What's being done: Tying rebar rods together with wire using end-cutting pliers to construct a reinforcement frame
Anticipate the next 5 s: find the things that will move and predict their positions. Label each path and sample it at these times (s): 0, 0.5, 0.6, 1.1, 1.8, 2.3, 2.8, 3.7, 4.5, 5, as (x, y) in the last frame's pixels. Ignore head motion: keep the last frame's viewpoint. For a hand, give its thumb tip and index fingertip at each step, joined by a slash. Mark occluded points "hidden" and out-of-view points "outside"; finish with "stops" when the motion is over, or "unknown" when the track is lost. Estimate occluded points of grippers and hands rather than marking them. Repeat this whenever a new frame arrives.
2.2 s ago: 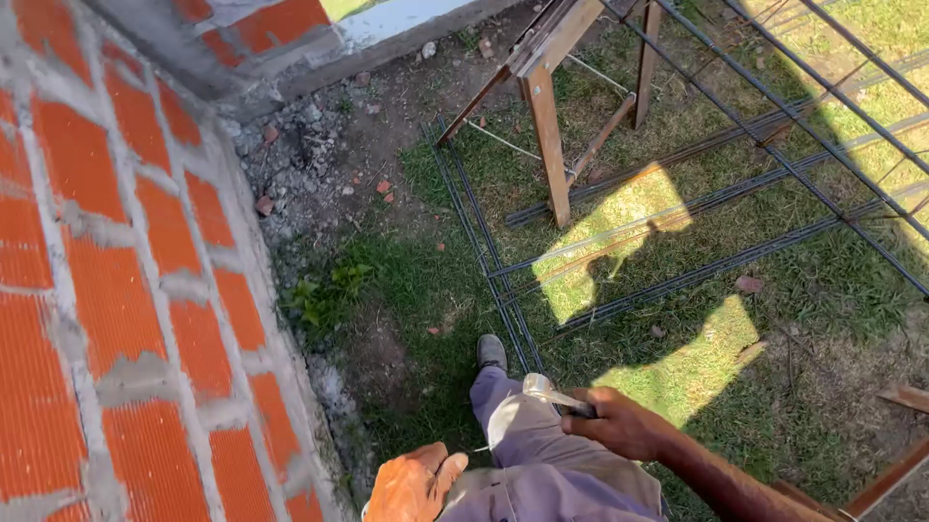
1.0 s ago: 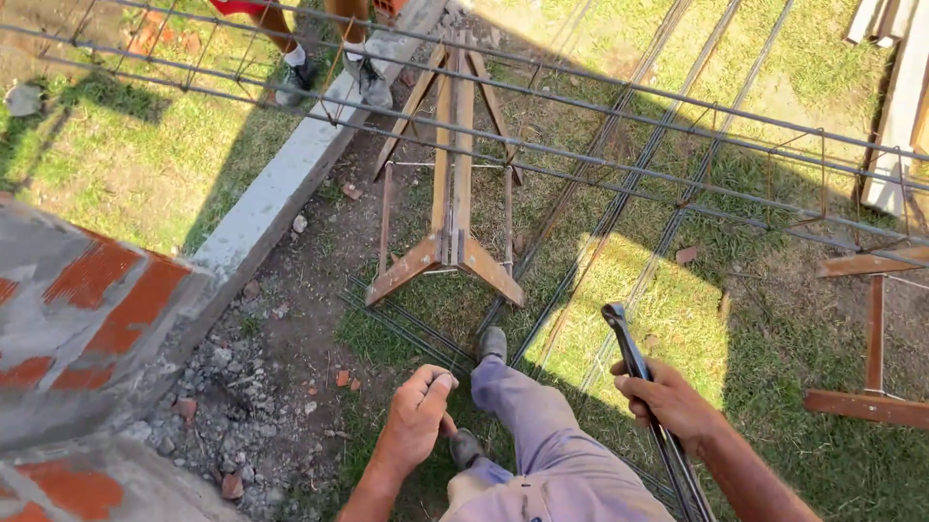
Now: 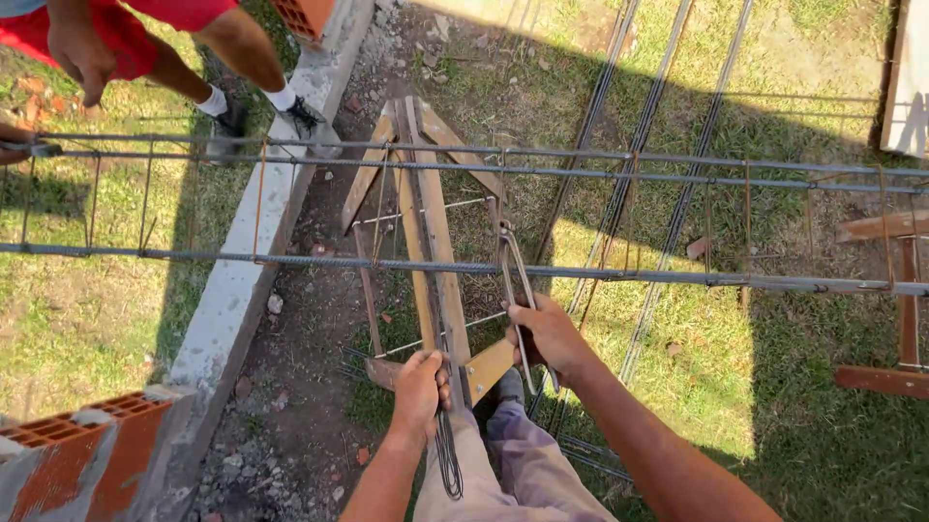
long steel end-cutting pliers: (523, 297) (564, 308) (578, 318) (535, 321) (589, 308) (556, 261) hidden hidden (546, 267) (546, 267)
folded bundle of tie wire: (447, 442) (442, 399) (443, 395) (447, 380) (467, 366) (483, 351) hidden hidden hidden hidden
left hand: (435, 352)/(449, 359) (446, 319)/(457, 324) (448, 314)/(460, 318) (452, 301)/(464, 301) (474, 290)/(485, 285) (480, 293)/(484, 278) (496, 286)/(502, 271) (502, 276)/(505, 269) (514, 276)/(505, 272) (507, 275)/(504, 277)
right hand: (512, 307)/(508, 312) (555, 327)/(551, 322) (567, 345)/(562, 340) (540, 370)/(541, 348) (588, 298)/(586, 286) (546, 246)/(550, 236) (491, 224)/(498, 232) (509, 273)/(523, 287) (517, 294)/(517, 289) (517, 258)/(541, 279)

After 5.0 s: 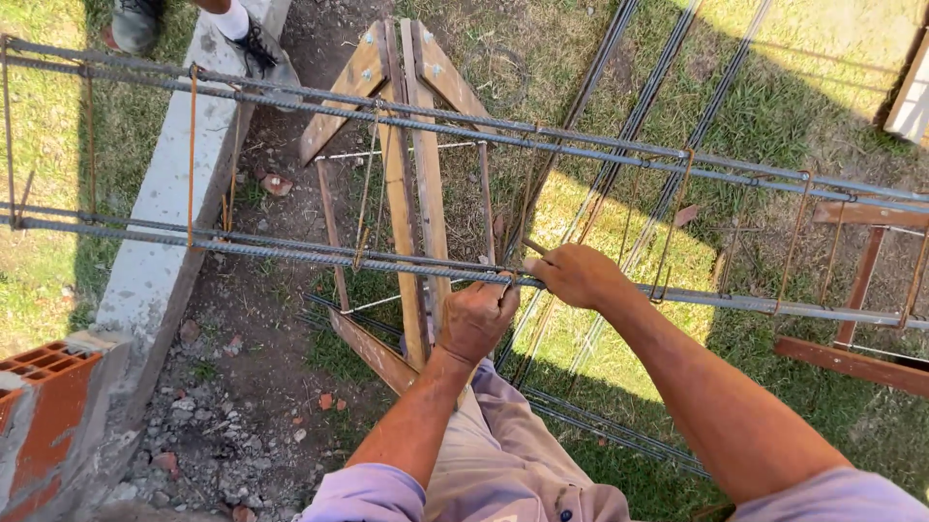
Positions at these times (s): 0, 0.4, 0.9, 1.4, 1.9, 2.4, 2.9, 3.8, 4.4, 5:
long steel end-cutting pliers: (539, 251) (539, 251) (539, 251) (539, 251) (547, 258) (556, 264) (564, 271) (625, 340) (613, 369) (662, 304)
folded bundle of tie wire: hidden hidden (512, 347) (639, 242) (559, 299) (492, 347) (487, 366) (494, 373) stops
left hand: (515, 284)/(509, 283) (510, 286)/(507, 292) (522, 286)/(522, 300) (639, 236)/(560, 254) (541, 179)/(532, 214) (499, 307)/(503, 325) (511, 310)/(521, 306) (519, 305)/(522, 311) (517, 307)/(522, 306) (517, 313)/(530, 308)
right hand: (529, 265)/(551, 286) (516, 243)/(519, 259) (517, 302)/(516, 284) (515, 289)/(507, 285) (520, 284)/(528, 291) (517, 266)/(525, 297) (555, 300)/(589, 291) (643, 378)/(659, 376) (591, 372)/(587, 376) (616, 302)/(612, 303)

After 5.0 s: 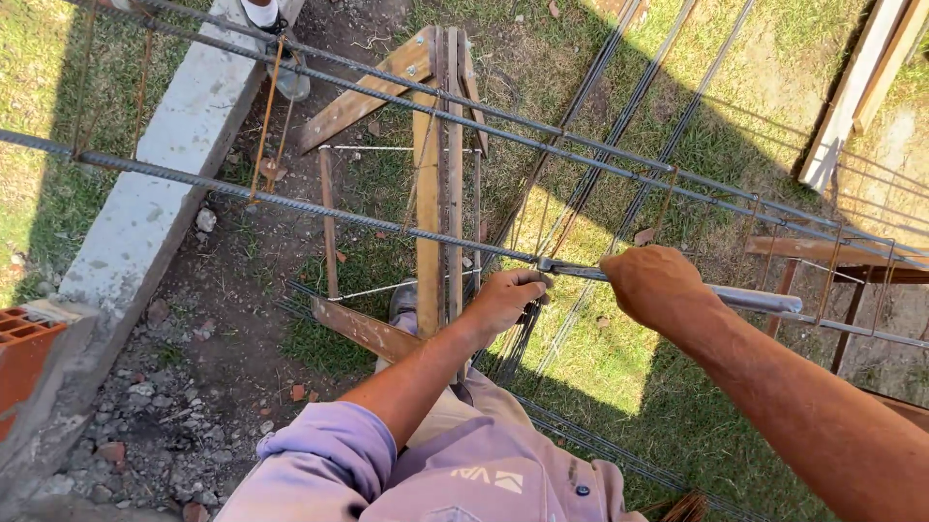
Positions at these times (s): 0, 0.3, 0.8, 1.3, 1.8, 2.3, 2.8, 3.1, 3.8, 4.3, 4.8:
long steel end-cutting pliers: (660, 283) (658, 266) (654, 261) (645, 249) (626, 299) (633, 304) (652, 248) (660, 246) (670, 261) (666, 299) (645, 341)
folded bundle of tie wire: (520, 336) (522, 334) (521, 334) (524, 347) (563, 333) (612, 338) hidden hidden hidden hidden hidden
left hand: (542, 284)/(551, 282) (542, 286)/(549, 282) (547, 290)/(551, 290) (546, 310)/(539, 332) (547, 331)/(562, 289) (620, 312)/(625, 286) (629, 273)/(633, 265) (650, 257)/(646, 218) (650, 303)/(655, 283) (659, 288)/(641, 290) (619, 367)/(624, 336)
right hand: (629, 276)/(621, 280) (628, 266)/(625, 274) (612, 253)/(617, 268) (642, 246)/(666, 259) (626, 316)/(661, 330) (617, 335)/(643, 324) (711, 249)/(701, 229) (710, 240)/(722, 245) (727, 346)/(718, 256) (702, 355)/(718, 350) (657, 369)/(673, 415)

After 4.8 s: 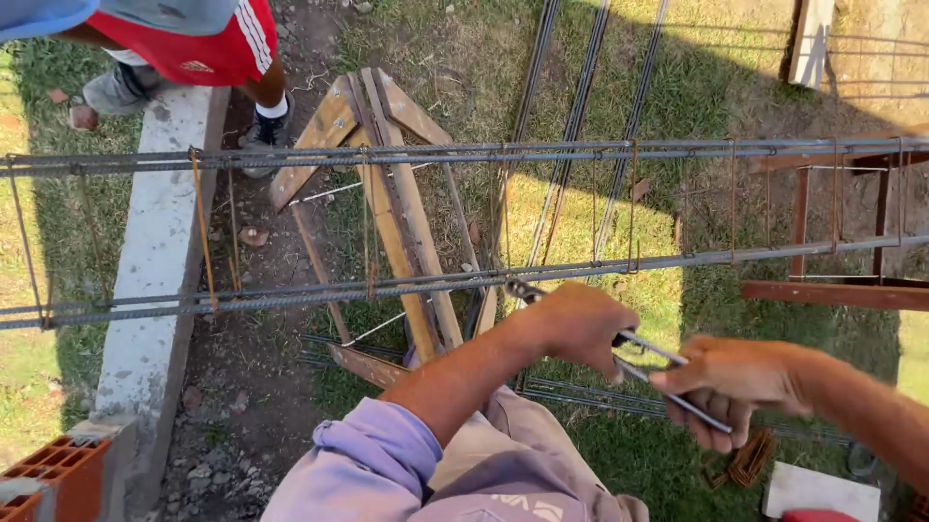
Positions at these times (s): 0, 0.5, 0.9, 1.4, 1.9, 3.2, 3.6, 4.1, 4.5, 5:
long steel end-cutting pliers: (631, 357) (620, 451) (681, 458) (647, 413) (698, 404) (753, 354) (837, 305) (689, 249) (678, 250) (695, 251)
folded bundle of tie wire: hidden hidden (601, 306) (623, 326) (608, 326) (633, 425) (599, 419) (566, 412) (588, 400) (593, 390)
left hand: (617, 382)/(616, 346) (654, 414)/(621, 400) (621, 273)/(604, 285) (646, 290)/(627, 298) (625, 320)/(612, 316) (647, 420)/(631, 441) (559, 390)/(566, 372) (555, 346)/(561, 337) (577, 329)/(582, 319) (583, 315)/(581, 301)
right hand: (653, 381)/(680, 424) (646, 485)/(614, 465) (690, 513)/(675, 495) (627, 389)/(619, 393) (687, 404)/(674, 401) (716, 362)/(717, 373) (779, 260)/(779, 273) (669, 249)/(667, 249) (659, 247)/(657, 247) (680, 252)/(671, 252)

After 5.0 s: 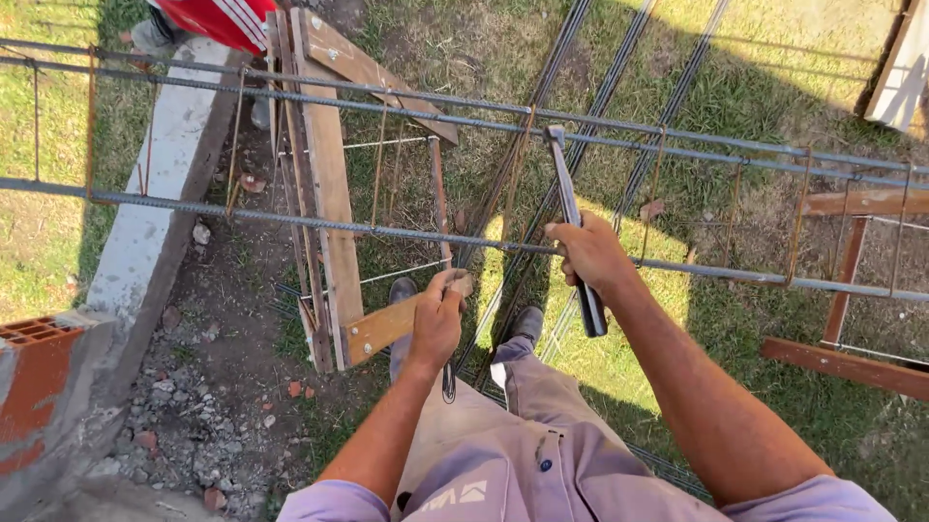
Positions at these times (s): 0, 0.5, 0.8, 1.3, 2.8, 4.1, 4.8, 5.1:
long steel end-cutting pliers: (575, 232) (619, 290) (650, 278) (682, 308) (655, 260) stops
left hand: (455, 284)/(465, 273) (476, 274)/(488, 252) (480, 269)/(491, 254) (483, 257)/(484, 243) (502, 251)/(504, 242) (502, 253)/(506, 253) (504, 251)/(501, 261) (510, 252)/(495, 266)
right hand: (556, 229)/(557, 232) (606, 294)/(597, 290) (618, 289)/(620, 284) (655, 287)/(671, 285) (519, 240)/(516, 239) (510, 200)/(518, 198) (513, 279)/(524, 299) (520, 269)/(523, 267)

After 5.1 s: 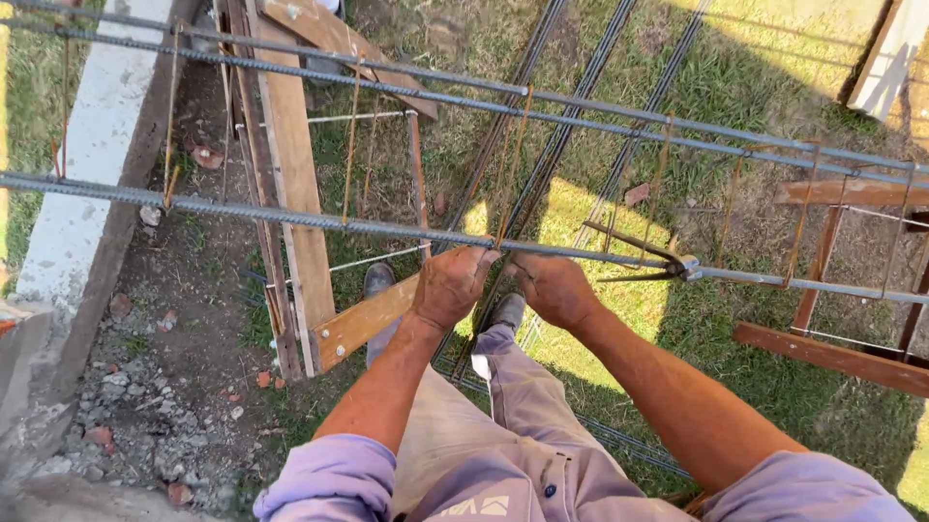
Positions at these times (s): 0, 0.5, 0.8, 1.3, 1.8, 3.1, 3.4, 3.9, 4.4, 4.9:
long steel end-cutting pliers: (646, 261) (646, 261) (646, 261) (646, 261) (646, 261) (646, 261) (646, 261) (646, 261) (650, 253) (714, 303)
folded bundle of tie wire: hidden hidden hidden hidden hidden (457, 387) (452, 374) (444, 351) (442, 331) (441, 344)
left hand: (499, 251)/(482, 266) (502, 243)/(480, 263) (503, 251)/(482, 269) (496, 246)/(484, 258) (493, 249)/(486, 263) (496, 286)/(479, 266) (491, 270)/(480, 273) (480, 264)/(488, 266) (481, 274)/(497, 259) (480, 273)/(492, 272)
right hand: (509, 268)/(512, 266) (506, 292)/(517, 261) (514, 225)/(524, 242) (508, 212)/(506, 220) (514, 220)/(506, 233) (488, 245)/(512, 251) (496, 237)/(498, 244) (498, 250)/(498, 234) (641, 254)/(702, 232) (726, 334)/(768, 318)

